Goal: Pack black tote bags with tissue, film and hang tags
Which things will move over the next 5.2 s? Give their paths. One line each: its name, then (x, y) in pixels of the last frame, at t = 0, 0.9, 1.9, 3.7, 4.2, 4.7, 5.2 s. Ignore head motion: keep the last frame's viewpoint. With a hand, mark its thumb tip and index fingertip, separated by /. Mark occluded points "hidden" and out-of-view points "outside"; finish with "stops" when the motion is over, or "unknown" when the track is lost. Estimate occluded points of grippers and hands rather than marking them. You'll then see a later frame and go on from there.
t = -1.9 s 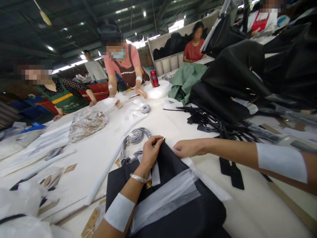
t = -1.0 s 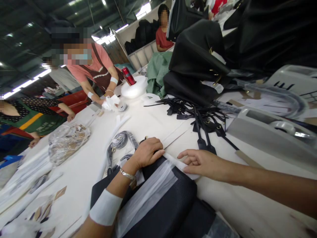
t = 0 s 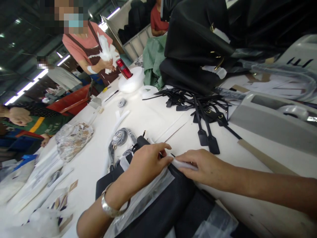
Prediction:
black tote bag with film band: (149, 195) (150, 194) (144, 198) hidden hidden hidden outside
white foam strip: (181, 163) (167, 161) (167, 167) hidden hidden hidden hidden
left hand: (171, 158)/(172, 151) (156, 148)/(159, 156) (157, 151)/(159, 160) unknown

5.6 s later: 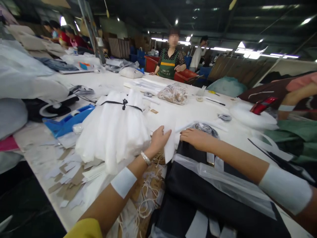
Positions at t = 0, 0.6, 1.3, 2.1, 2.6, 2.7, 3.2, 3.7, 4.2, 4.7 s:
black tote bag with film band: (231, 191) (212, 180) (214, 183) (216, 183) (216, 182) (217, 183) (215, 183) (217, 183) (217, 180) (215, 184)
white foam strip: (169, 142) (188, 136) (186, 144) (187, 138) (182, 147) (180, 142) (181, 136) (183, 149) (183, 148) (183, 158)
left hand: (171, 130)/(166, 134) (189, 141)/(185, 138) (190, 134)/(193, 138) (188, 132)/(183, 133) unknown

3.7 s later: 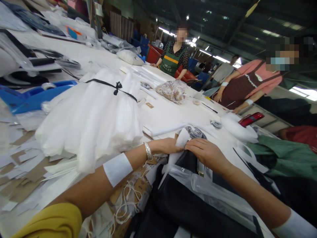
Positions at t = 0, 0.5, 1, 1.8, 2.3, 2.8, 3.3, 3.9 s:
black tote bag with film band: (207, 193) (207, 190) (206, 194) (213, 206) (208, 205) (202, 215) (214, 215) (224, 218)
white foam strip: (176, 151) (176, 150) (174, 160) (172, 175) (173, 176) (171, 189) (185, 183) (180, 179)
left hand: (185, 149)/(181, 150) (183, 145)/(183, 137) (182, 140)/(181, 135) (172, 193)/(167, 189) (163, 207)/(166, 199) (158, 222)/(163, 218) (168, 189)/(172, 195) (170, 210)/(177, 213)
right hand: (191, 150)/(185, 149) (192, 148)/(186, 147) (191, 151)/(184, 150) (190, 150)/(172, 150) (181, 153)/(174, 152) (183, 195)/(174, 179) (192, 187)/(189, 181) (192, 203)/(173, 178)

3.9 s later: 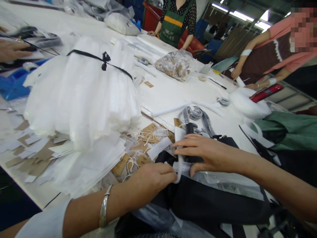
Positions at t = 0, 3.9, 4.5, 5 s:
black tote bag with film band: (220, 186) (150, 15) (142, 44) (142, 44)
white foam strip: (179, 155) outside hidden hidden
black tote bag with film band: (166, 221) (166, 221) (166, 221) (161, 217)
left hand: (169, 181)/(176, 182) outside (182, 119)/(177, 129) (158, 190)/(158, 163)
right hand: (190, 175)/(173, 154) outside (248, 185)/(243, 189) outside

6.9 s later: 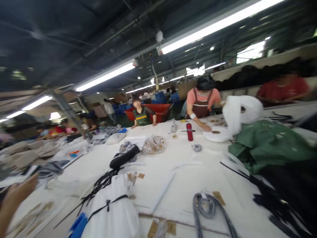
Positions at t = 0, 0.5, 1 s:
left hand: (99, 193)/(99, 181) outside outside

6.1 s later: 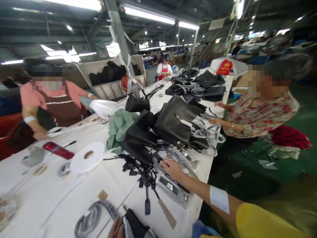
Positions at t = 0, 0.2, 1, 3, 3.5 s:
black leather hang tag: (159, 159) (167, 157) (197, 145) hidden hidden
black tote bag with wrapped handles: (176, 120) (176, 120) (183, 119) (177, 131) hidden

